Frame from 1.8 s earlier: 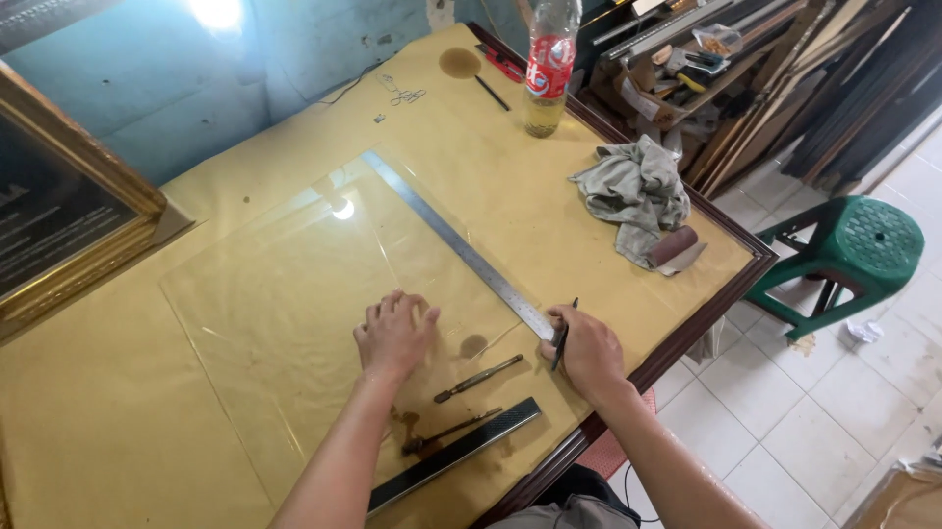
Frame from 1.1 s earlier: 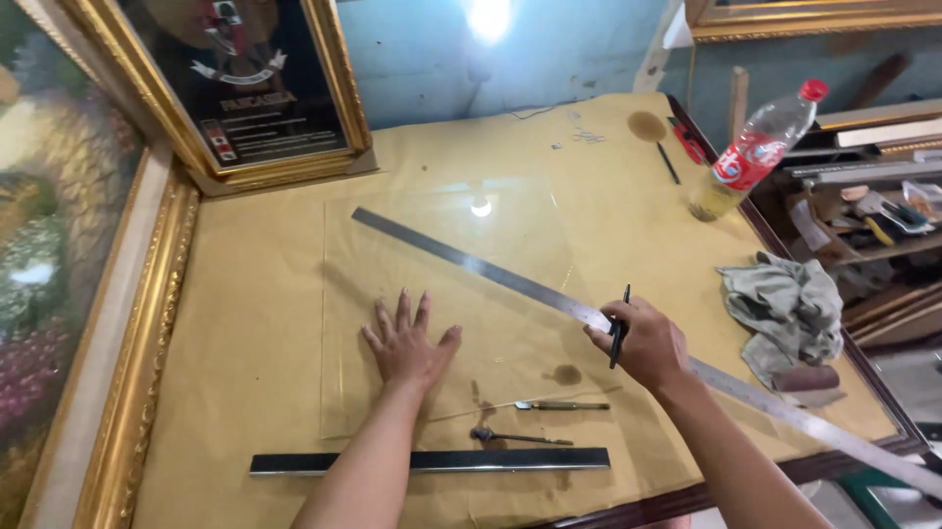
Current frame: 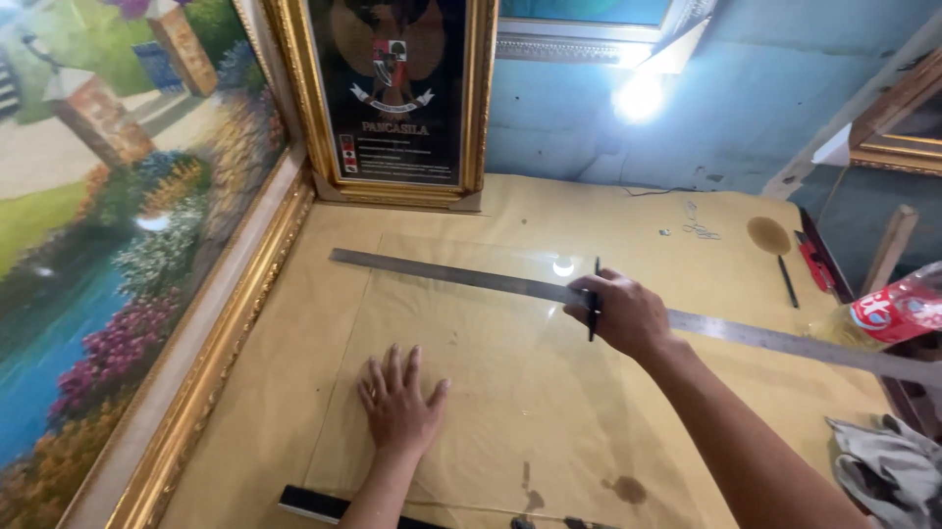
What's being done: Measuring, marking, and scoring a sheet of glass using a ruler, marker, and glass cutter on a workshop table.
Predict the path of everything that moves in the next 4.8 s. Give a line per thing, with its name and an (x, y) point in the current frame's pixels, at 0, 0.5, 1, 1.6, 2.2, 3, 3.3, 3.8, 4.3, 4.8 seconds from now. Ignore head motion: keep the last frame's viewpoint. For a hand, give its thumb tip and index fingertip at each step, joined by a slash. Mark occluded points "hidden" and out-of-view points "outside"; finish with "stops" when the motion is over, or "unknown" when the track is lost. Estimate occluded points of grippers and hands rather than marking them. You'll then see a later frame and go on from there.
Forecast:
long steel ruler: (648, 314) (632, 243) (608, 295) (610, 289) (597, 287) (606, 285) stops
black marker pen: (593, 300) (590, 248) (618, 298) (640, 294) (617, 258) (585, 259) (584, 262) (580, 265) (580, 262) (640, 293)
left hand: (445, 381)/(415, 347) (418, 356)/(392, 333) (392, 288)/(357, 285) (411, 269)/(370, 267) (413, 265)/(378, 262) (416, 263)/(381, 259) (415, 264)/(381, 260) (413, 264)/(380, 260) (414, 264)/(378, 261) (432, 268)/(404, 263)
right hand: (570, 305)/(571, 291) (573, 252)/(564, 246) (596, 304)/(594, 289) (624, 292)/(627, 283) (600, 242)/(587, 240) (559, 256)/(558, 269) (558, 260)/(558, 272) (556, 256)/(556, 271) (557, 258)/(559, 273) (622, 295)/(622, 278)

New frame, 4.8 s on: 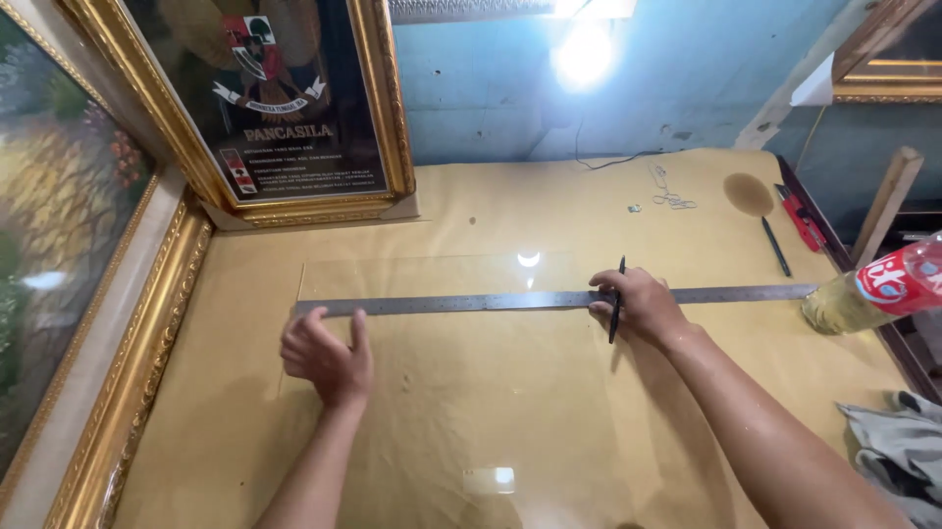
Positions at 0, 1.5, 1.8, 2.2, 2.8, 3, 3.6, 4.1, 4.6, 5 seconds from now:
long steel ruler: (577, 300) outside (799, 513) (780, 490) (744, 454) stops
black marker pen: (617, 300) (817, 512) (778, 498) (757, 490) (717, 489) stops
black straightedge bar: hidden outside outside outside outside outside (506, 417) (492, 393) (515, 420) (516, 413)
left hand: (360, 313)/(321, 314) (704, 475)/(671, 415) outside/(721, 462) outside/(686, 502) outside outside outside (434, 516)/(432, 505) (512, 398)/(502, 338) (513, 390)/(503, 333)
right hand: (595, 304)/(593, 282) (791, 496)/(805, 454) (770, 488)/(784, 463) (777, 497)/(762, 475) outside outside (484, 508)/(509, 444) (475, 500)/(503, 454) outside/(535, 499) outside/(534, 490)

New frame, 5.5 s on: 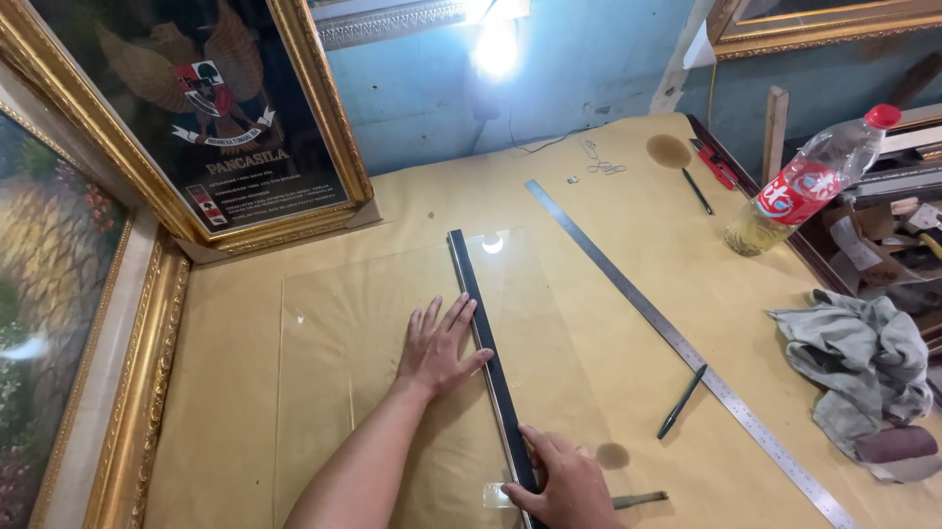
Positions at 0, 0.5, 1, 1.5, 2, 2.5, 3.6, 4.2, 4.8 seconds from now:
left hand: (491, 351)/(473, 302) (492, 351)/(474, 301) (497, 367)/(472, 298) (496, 387)/(469, 303) (495, 386)/(469, 304) (494, 386)/(468, 302) (495, 387)/(470, 302) (494, 387)/(470, 302) (494, 401)/(470, 305)
right hand: (506, 489)/(520, 426) (505, 488)/(520, 426) (521, 512)/(532, 465) outside/(543, 517) outside/(543, 515) outside/(539, 507) outside/(542, 502) outside/(542, 505) outside/(543, 522)

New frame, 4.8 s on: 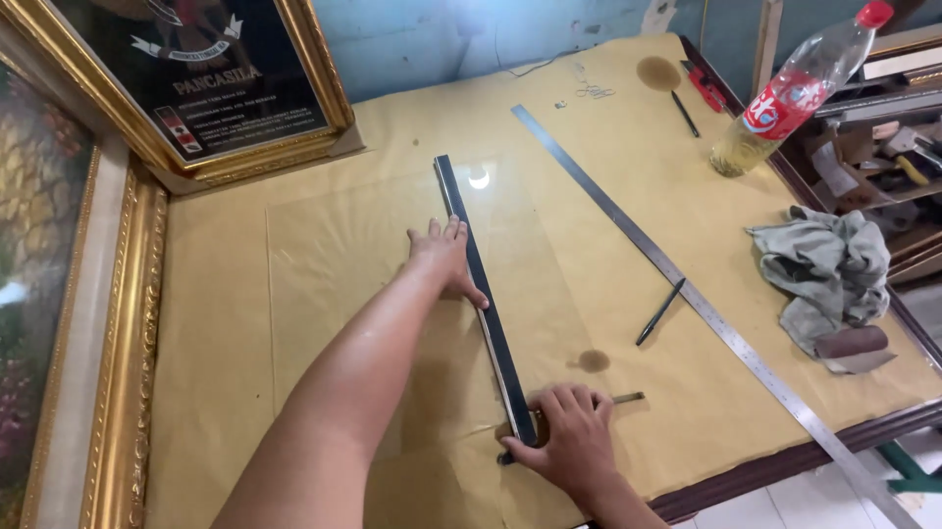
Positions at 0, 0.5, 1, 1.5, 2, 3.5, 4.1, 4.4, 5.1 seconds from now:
small black brush: hidden hidden (528, 454) (558, 462) (560, 425) (496, 256) (584, 412) (662, 327) (675, 318)
right hand: (506, 441)/(535, 412) (508, 440)/(534, 410) (534, 416)/(544, 395) (565, 462)/(562, 455) (549, 432)/(556, 423) (493, 259)/(489, 252) (586, 433)/(571, 414) (632, 356)/(645, 328) (509, 442)/(530, 419)

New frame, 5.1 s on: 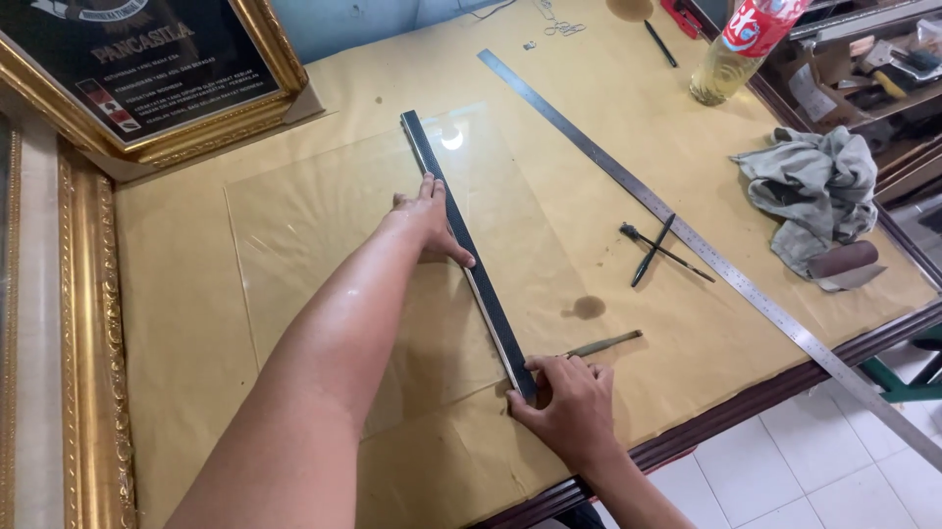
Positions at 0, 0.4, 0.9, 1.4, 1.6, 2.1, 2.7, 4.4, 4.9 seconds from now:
black straightedge bar: (468, 257) (467, 258) (474, 261) (473, 267) (465, 262) (435, 268) (430, 266) (408, 227) (409, 228)
clear glass sheet: (395, 262) (395, 262) (395, 262) (395, 262) (394, 274) (366, 285) (363, 275) stops
left hand: (474, 265)/(436, 179) (472, 269)/(433, 178) (477, 264)/(436, 174) (430, 217)/(394, 180) (415, 230)/(386, 193) (384, 242)/(355, 204) (419, 228)/(395, 188) (388, 192)/(368, 158) (389, 190)/(367, 155)
right hand: (512, 396)/(531, 371) (511, 399)/(529, 373) (505, 391)/(531, 370) (493, 397)/(532, 338) (492, 395)/(505, 342) (462, 402)/(469, 351) (471, 379)/(476, 343) unknown

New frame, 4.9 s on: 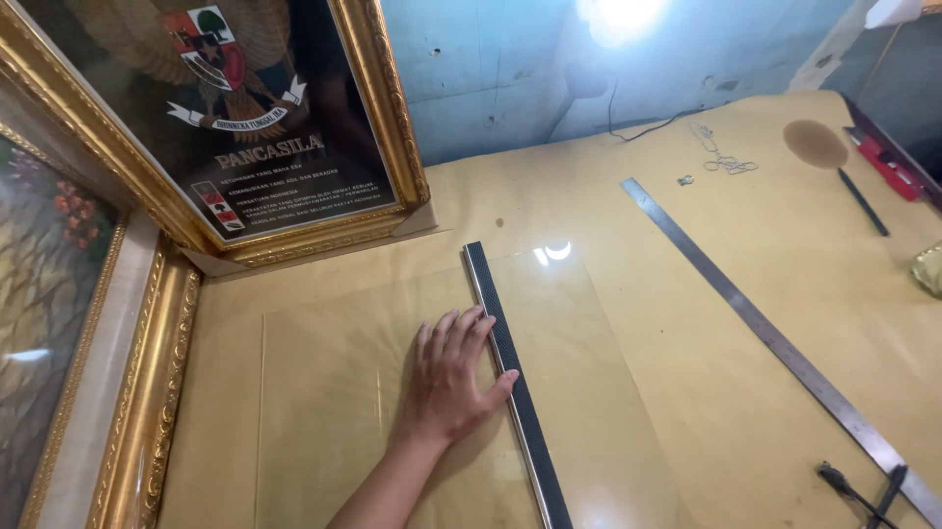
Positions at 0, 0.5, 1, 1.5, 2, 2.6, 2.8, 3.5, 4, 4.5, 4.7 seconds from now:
long steel ruler: (861, 429) (861, 429) (861, 429) (861, 429) (855, 442) outside outside (653, 218) (625, 267) (560, 273) (556, 270)
black marker pen: (888, 500) (888, 500) (888, 500) (888, 500) (888, 500) (888, 500) (888, 500) (888, 500) (888, 500) (888, 500) outside
black straightedge bar: (520, 400) (552, 430) (692, 449) outside outside stops
left hand: (515, 375)/(493, 321) (539, 414)/(523, 378) outside outside outside outside outside (282, 404)/(244, 413) (316, 344)/(251, 372) (311, 327)/(239, 373) (312, 326)/(238, 372)

